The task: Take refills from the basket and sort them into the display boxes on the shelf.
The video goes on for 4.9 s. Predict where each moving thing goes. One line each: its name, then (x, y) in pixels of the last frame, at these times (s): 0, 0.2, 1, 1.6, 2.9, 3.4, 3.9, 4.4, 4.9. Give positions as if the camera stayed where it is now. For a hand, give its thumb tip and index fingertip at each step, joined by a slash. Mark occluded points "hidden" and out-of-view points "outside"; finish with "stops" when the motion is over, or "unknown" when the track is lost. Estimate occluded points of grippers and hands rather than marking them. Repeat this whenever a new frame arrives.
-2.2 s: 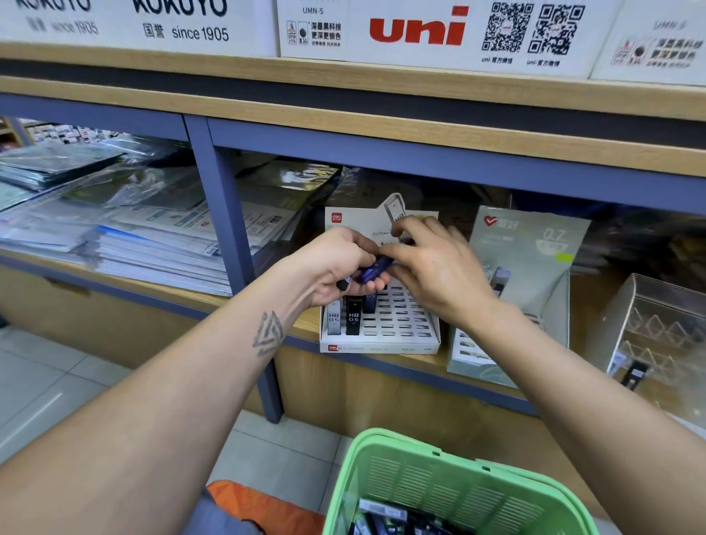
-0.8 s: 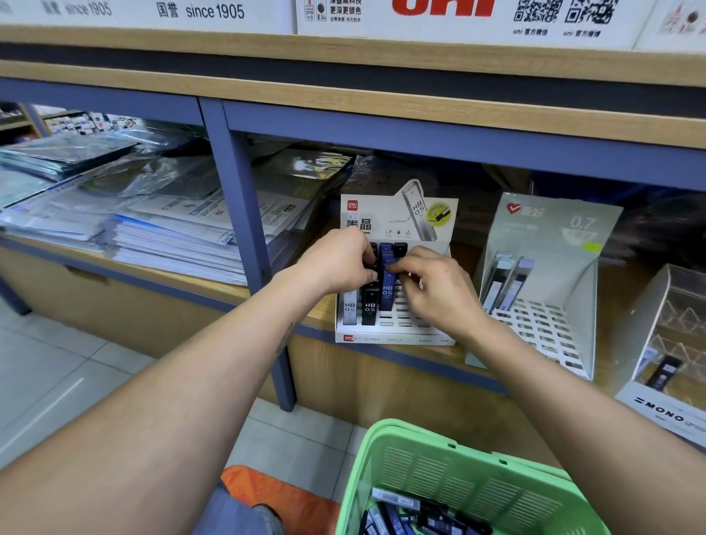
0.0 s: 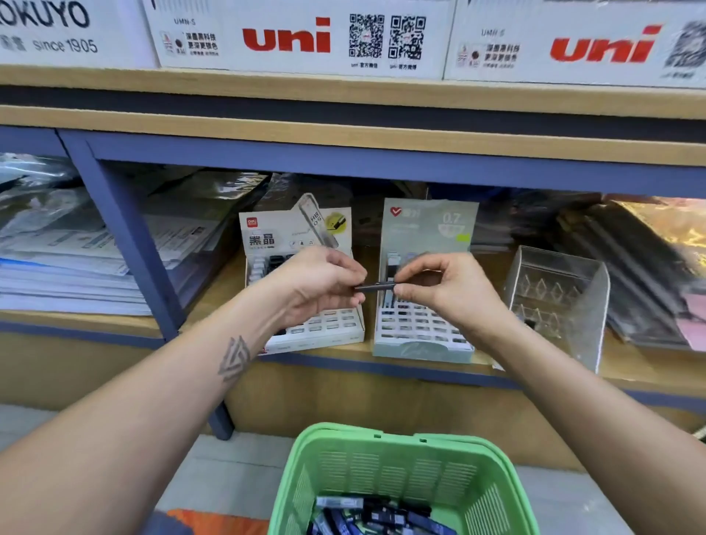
slim black refill case: (376, 287) (405, 290) (522, 296) (528, 315) (524, 336) stops
left hand: (360, 279)/(364, 279) (394, 278)/(390, 272) (494, 274)/(493, 270) (518, 323)/(524, 326) (505, 342)/(510, 341) (481, 354)/(486, 355) (377, 510)/(383, 509) outside/(369, 518) outside/(337, 518)
right hand: (394, 290)/(396, 281) (420, 309)/(423, 296) (517, 301)/(521, 269) (551, 298)/(544, 287) (536, 332)/(532, 321) (508, 368)/(495, 359) (429, 520)/(415, 514) outside/(423, 516) outside

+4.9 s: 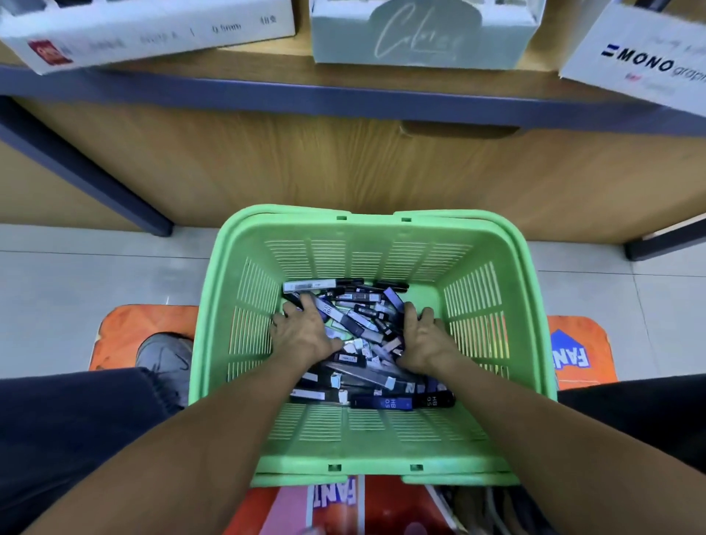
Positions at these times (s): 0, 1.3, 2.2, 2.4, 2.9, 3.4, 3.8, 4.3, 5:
bunch of refill cases: hidden (348, 324) (347, 333) (351, 333) (348, 320) (342, 282) (323, 197) outside outside
light grey HB refill case: hidden hidden hidden hidden hidden (374, 287) (388, 204) outside outside
long grey refill case with pale blue cap: hidden hidden hidden hidden (339, 313) (328, 273) (300, 186) outside outside
left hand: (343, 341)/(307, 301) (377, 316)/(352, 314) (375, 355)/(367, 346) (377, 349)/(374, 341) (371, 326)/(375, 324) (369, 288)/(384, 291) (372, 216)/(377, 191) outside outside
right hand: (404, 361)/(405, 310) (374, 363)/(359, 334) (385, 320)/(353, 286) (377, 316)/(352, 291) (373, 307)/(361, 284) (388, 268)/(386, 249) (429, 179)/(403, 137) outside outside

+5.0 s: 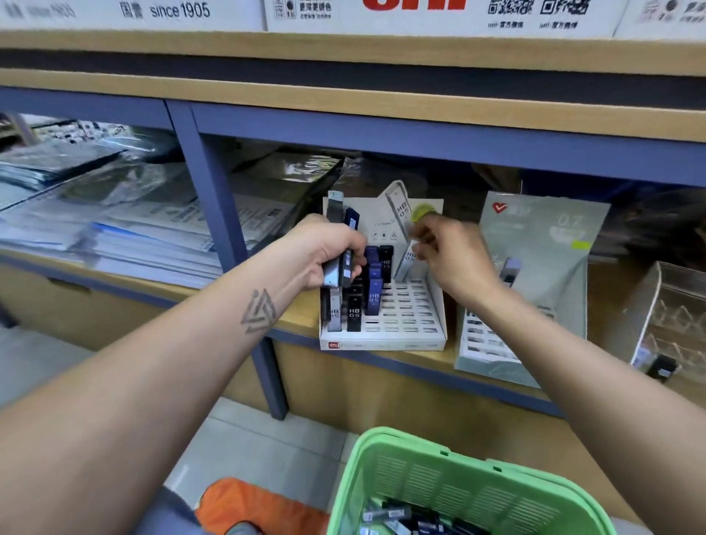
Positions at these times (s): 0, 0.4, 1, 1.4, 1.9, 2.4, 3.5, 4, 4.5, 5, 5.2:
bunch of refill cases: (340, 245) (350, 244) (353, 244) (367, 259) (339, 231) (344, 232) (339, 247) (339, 249) (379, 269) stops
black HB refill case: hidden hidden hidden (373, 308) (389, 290) (397, 244) (390, 266) (387, 269) hidden hidden hidden
slim black refill case: hidden hidden hidden hidden hidden hidden hidden hidden (396, 247) (395, 265) (397, 269)
long grey refill case with pale blue cap: (333, 238) (344, 240) (345, 238) (356, 257) (328, 231) (337, 228) (330, 243) (332, 245) (370, 270) (376, 265) (377, 266)
left hand: (357, 260)/(354, 253) (365, 262)/(355, 247) (376, 257)/(375, 253) (393, 257)/(396, 251) (366, 230)/(366, 226) (376, 241)/(370, 239) (368, 253)/(365, 250) (372, 253)/(367, 252) (429, 275)/(415, 274) (424, 258)/(419, 263) (428, 261)/(422, 267)
right hand: (415, 244)/(410, 237) (422, 253)/(409, 249) (415, 261)/(400, 240) (408, 274)/(395, 257) (418, 312)/(404, 301) (415, 275)/(412, 260) (397, 253)/(393, 242) (398, 258)/(386, 251) (419, 239)/(405, 250) (388, 317)/(393, 222) (392, 316)/(395, 228)

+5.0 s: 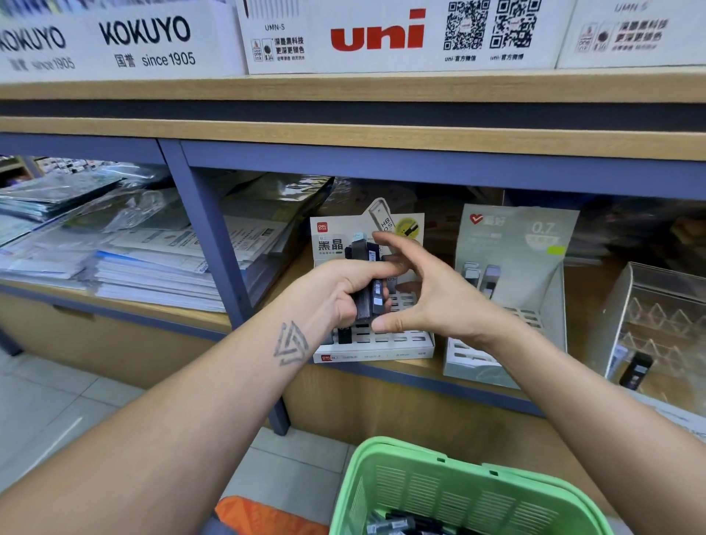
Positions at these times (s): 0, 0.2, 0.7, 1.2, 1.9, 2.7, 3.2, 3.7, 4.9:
bunch of refill cases: (366, 281) (368, 282) (384, 277) (466, 284) (551, 318) (566, 340) (557, 341) (520, 329) (325, 277)
slim black refill case: (376, 278) (379, 282) (432, 287) (537, 290) (628, 328) (644, 376) (638, 371) stops
blue HB refill case: hidden hidden hidden hidden hidden hidden hidden (555, 335) (397, 281)
long grey refill case with pale blue cap: (361, 278) (362, 279) (376, 279) (458, 284) (543, 318) (556, 339) (547, 338) (516, 334) (321, 279)
left hand: (405, 270)/(401, 275) (410, 272)/(404, 278) (424, 282)/(422, 278) (520, 294)/(510, 287) (609, 343)/(582, 320) (620, 359)/(599, 344) (608, 356)/(593, 349) (581, 336)/(570, 343) (350, 253)/(340, 261)
right hand: (372, 327)/(374, 237) (377, 326)/(376, 243) (436, 319)/(426, 258) (554, 312)/(551, 298) (665, 331)/(657, 308) (658, 368)/(646, 359) (647, 337)/(631, 328) (551, 310)/(557, 311) (397, 261)/(394, 247)

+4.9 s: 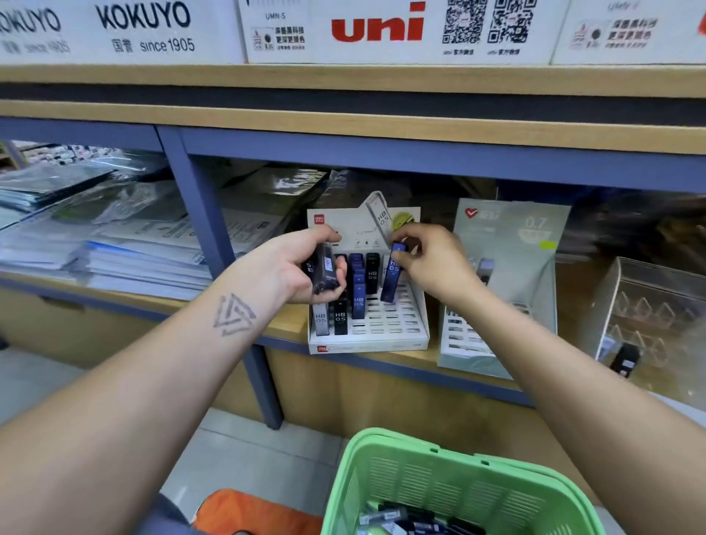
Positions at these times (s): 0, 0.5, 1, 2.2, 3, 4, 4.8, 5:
bunch of refill cases: (322, 268) (312, 266) (316, 270) (344, 278) (324, 267) (338, 260) (415, 282) (427, 280)
blue HB refill case: (393, 272) (359, 298) (356, 306) hidden (359, 309) stops
light grey HB refill case: hidden hidden hidden (381, 266) (399, 262) (383, 277) hidden hidden
long grey refill case with pale blue cap: (318, 269) (303, 268) (308, 274) (338, 280) (331, 269) (358, 262) (483, 291) (500, 276)
blue HB refill case: hidden hidden hidden hidden hidden hidden (419, 294) (433, 290)
left hand: (347, 244)/(337, 252) (332, 246)/(331, 247) (337, 246)/(339, 251) (377, 281)/(377, 268) (349, 241)/(338, 252) (362, 266)/(370, 265) (442, 288)/(438, 288) (448, 272)/(451, 279)
right hand: (393, 253)/(390, 239) (365, 283)/(365, 273) (362, 287)/(352, 279) (396, 247)/(391, 231) (409, 241)/(397, 232) (370, 223)/(372, 234) (491, 261)/(488, 240) (507, 254)/(506, 233)

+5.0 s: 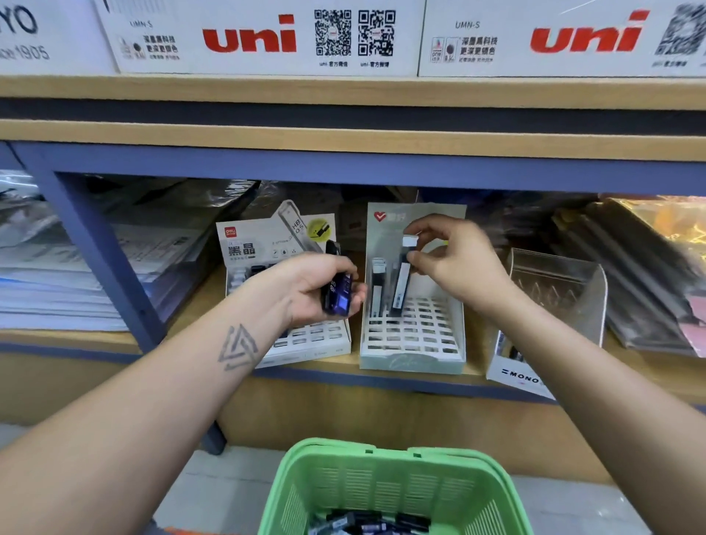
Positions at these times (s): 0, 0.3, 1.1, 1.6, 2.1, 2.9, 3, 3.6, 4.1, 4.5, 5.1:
bunch of refill cases: (336, 285) (338, 283) (329, 282) (333, 283) (332, 285) (268, 251) (261, 249) (222, 264) (223, 267) (234, 267) (236, 259)
long grey refill case with pale blue cap: (403, 275) (389, 280) (379, 292) (376, 295) hidden hidden hidden (365, 287) (365, 287) (365, 287) hidden
blue HB refill case: (343, 293) (345, 289) (337, 287) (344, 287) (351, 288) (313, 286) (304, 284) (271, 318) (269, 323) stops
translucent grey refill case: hidden hidden hidden (331, 276) (339, 278) (279, 231) (271, 231) (226, 253) (228, 257) (247, 252) (293, 271)
left hand: (356, 275)/(360, 282) (349, 275)/(359, 283) (343, 275)/(351, 282) (347, 274)/(355, 285) (353, 293)/(361, 294) (294, 268)/(298, 259) (286, 264)/(288, 257) (242, 263)/(249, 268) (240, 262)/(242, 266) (251, 262)/(262, 268) (281, 262)/(284, 268)
right hand: (408, 253)/(404, 234) (398, 263)/(398, 244) (386, 274)/(386, 261) (387, 280)/(377, 267) (363, 266)/(365, 254) (312, 281)/(310, 255) (300, 277)/(295, 240) (279, 302)/(274, 292) (276, 303)/(270, 300) (283, 279)/(276, 261) (312, 296)/(312, 279)

